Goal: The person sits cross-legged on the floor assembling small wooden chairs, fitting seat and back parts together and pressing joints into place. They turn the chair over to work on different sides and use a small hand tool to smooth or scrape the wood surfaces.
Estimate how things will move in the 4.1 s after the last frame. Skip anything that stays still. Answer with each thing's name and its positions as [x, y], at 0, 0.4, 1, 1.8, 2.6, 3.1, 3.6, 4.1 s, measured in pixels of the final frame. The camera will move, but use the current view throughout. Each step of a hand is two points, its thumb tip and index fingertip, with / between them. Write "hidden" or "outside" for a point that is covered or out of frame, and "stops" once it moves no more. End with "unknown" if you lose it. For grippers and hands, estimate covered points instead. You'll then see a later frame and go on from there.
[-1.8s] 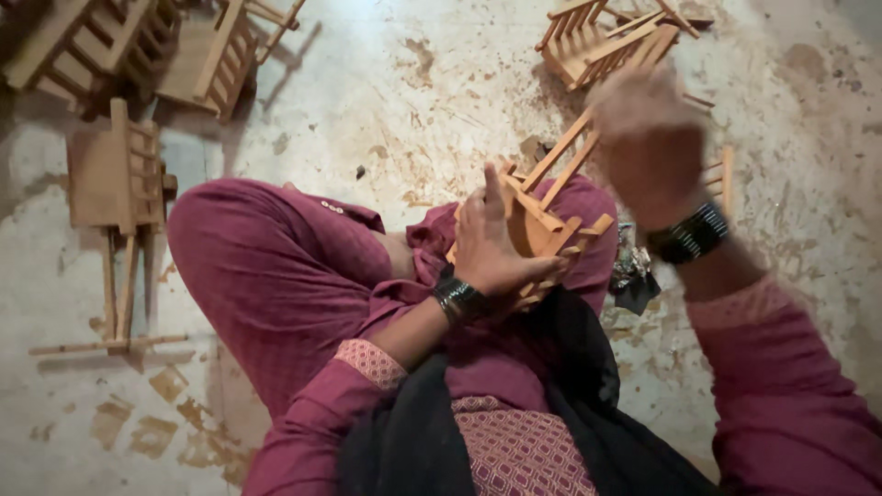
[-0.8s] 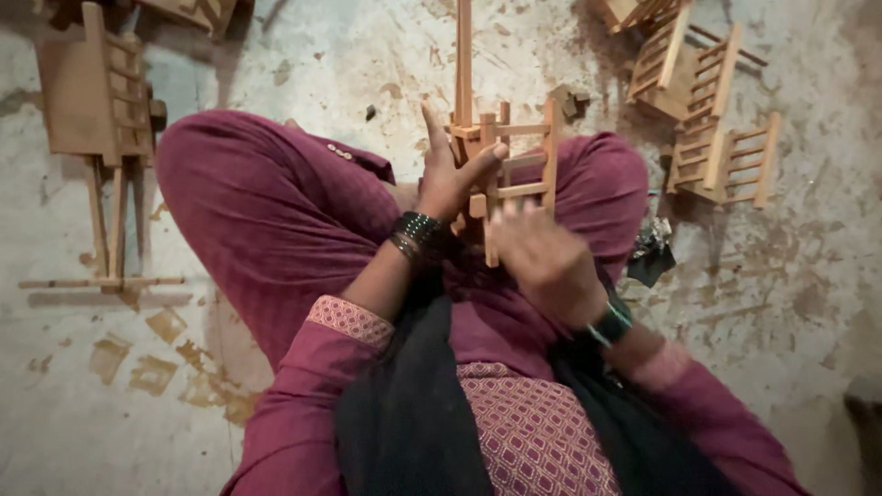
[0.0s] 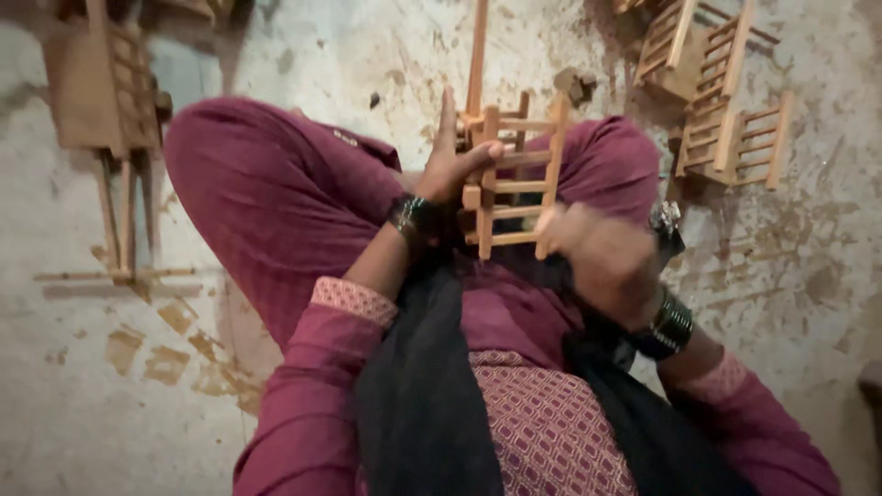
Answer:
small wooden chair-like cart with slatted sides and long poles: [507, 176] [499, 167] [494, 163] [509, 174] [513, 156] [521, 122] [493, 127] [454, 118]
small dark piece of sandpaper: hidden hidden hidden [547, 261] [575, 78] [577, 74] hidden hidden
left hand: [496, 149]/[441, 90] [484, 143]/[433, 93] [472, 144]/[444, 94] [482, 155]/[451, 94] [465, 146]/[451, 90] [477, 146]/[476, 114] [438, 144]/[442, 125] [391, 125]/[401, 119]
right hand: [559, 229]/[539, 223] [538, 231]/[529, 220] [496, 229]/[486, 205] [568, 258]/[560, 251] [595, 56]/[586, 52] [603, 78]/[607, 67] [481, 186]/[466, 175] [500, 179]/[489, 163]

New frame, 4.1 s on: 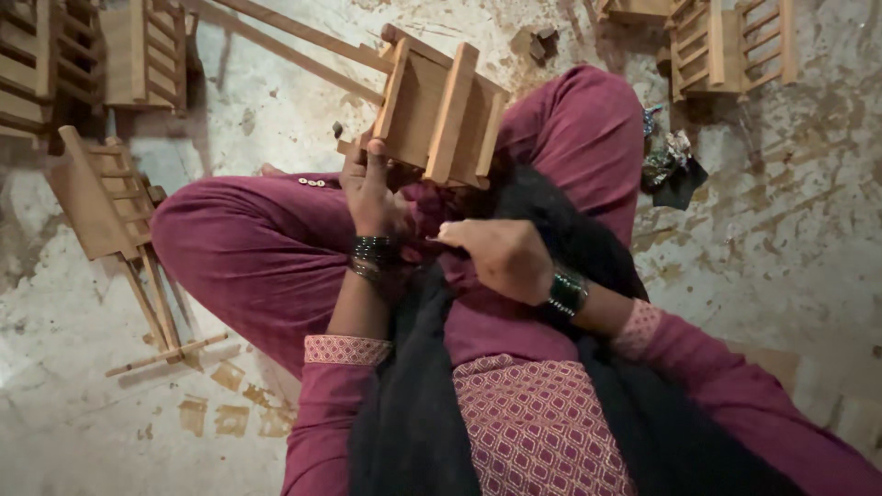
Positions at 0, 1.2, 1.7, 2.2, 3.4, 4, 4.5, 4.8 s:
small wooden chair-like cart with slatted sides and long poles: [436, 113] [427, 123] [411, 111] [458, 124] [456, 129] [458, 176] [411, 179] [400, 159]
small dark piece of sandpaper: hidden hidden [525, 133] hidden hidden [509, 162] [467, 145] [405, 170]
left hand: [375, 142]/[384, 131] [361, 139]/[371, 133] [336, 144]/[347, 130] [421, 148]/[421, 129] [474, 180]/[452, 143] [413, 194]/[408, 147] [335, 208]/[339, 143] [359, 172]/[320, 122]
right hand: [494, 164]/[477, 151] [524, 111]/[510, 94] [541, 147]/[537, 117] [487, 146]/[474, 133] [562, 162]/[550, 147] [532, 153]/[519, 148] [478, 142]/[472, 142] [420, 170]/[408, 158]

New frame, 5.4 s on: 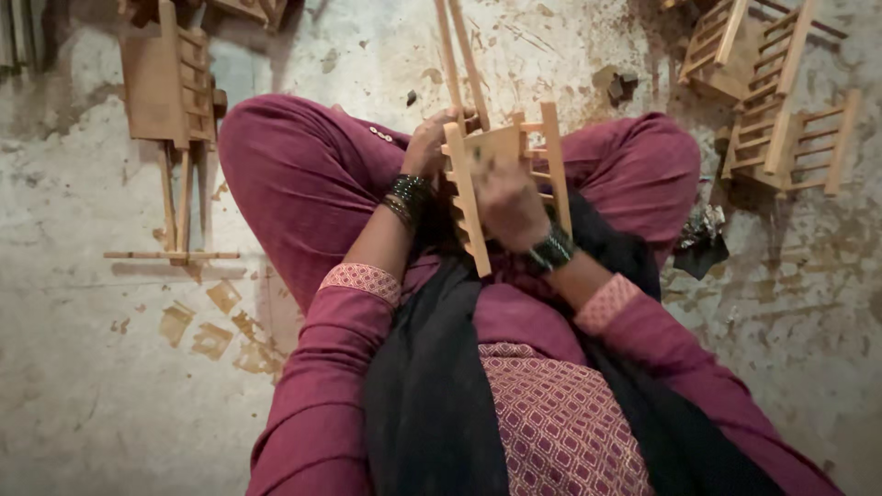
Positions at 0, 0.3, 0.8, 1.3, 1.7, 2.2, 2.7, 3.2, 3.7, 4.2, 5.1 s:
small wooden chair-like cart with slatted sides and long poles: [503, 172] [499, 177] [500, 178] [501, 181] [486, 179] [489, 169] [498, 179] [502, 186] [507, 183] [506, 184] [496, 161]
small dark piece of sandpaper: [481, 160] [490, 195] [503, 246] [500, 232] hidden hidden hidden hidden hidden hidden hidden
left hand: [450, 102]/[476, 105] [460, 90]/[478, 99] [450, 94]/[472, 108] [448, 101]/[471, 110] [452, 105]/[468, 108] [447, 87]/[470, 98] [455, 110]/[463, 90] [467, 139]/[463, 80] [475, 150]/[470, 75] [470, 148]/[468, 77] [444, 101]/[435, 68]
right hand: [482, 188]/[471, 161] [521, 221]/[515, 209] [516, 245]/[521, 245] [504, 237]/[499, 227] [482, 129]/[485, 128] [512, 170]/[509, 160] [528, 232]/[529, 234] [469, 62]/[462, 39] outside [589, 97]/[572, 84] [479, 150]/[472, 136]

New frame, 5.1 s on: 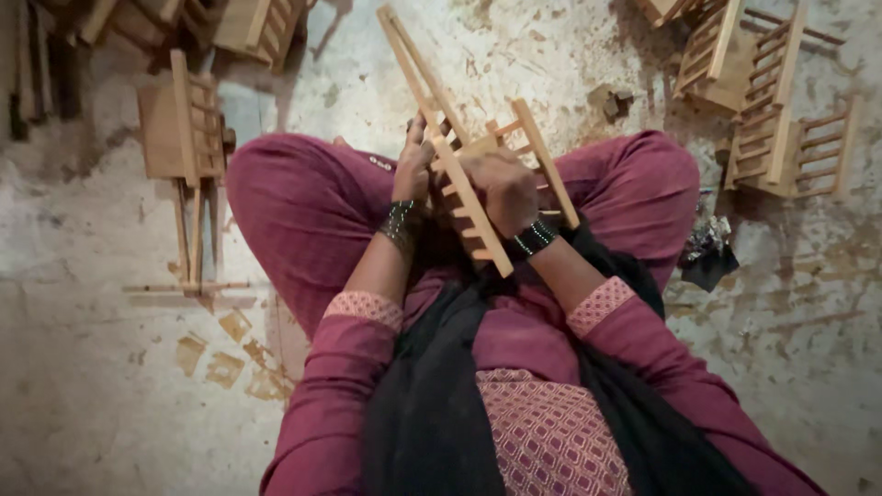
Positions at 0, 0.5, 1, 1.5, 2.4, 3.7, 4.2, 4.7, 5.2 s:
small dark piece of sandpaper: hidden [498, 179] [489, 160] [485, 161] [498, 162] [493, 165] hidden hidden hidden
left hand: [435, 133]/[427, 101] [439, 123]/[442, 99] [435, 127]/[442, 101] [436, 125]/[444, 102] [440, 126]/[447, 102] [435, 128]/[444, 108] [429, 129]/[442, 106] [451, 150]/[452, 111] [453, 148]/[457, 123]
right hand: [469, 179]/[461, 166] [515, 192]/[506, 190] [478, 174]/[477, 159] [492, 166]/[472, 159] [493, 168]/[482, 161] [491, 174]/[484, 163] [489, 168]/[476, 165] [469, 173]/[464, 167] [449, 174]/[454, 166]

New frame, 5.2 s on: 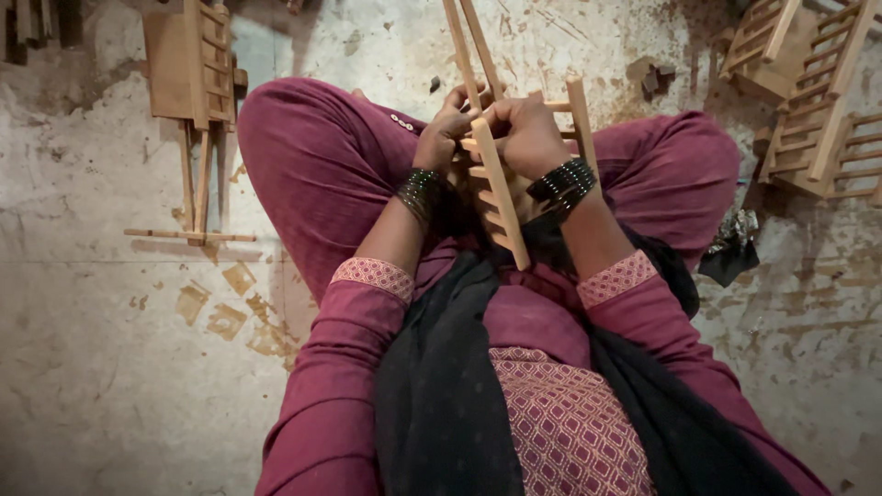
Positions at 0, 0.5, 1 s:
right hand: [470, 141]/[476, 133] [488, 135]/[489, 123] [469, 147]/[474, 135]

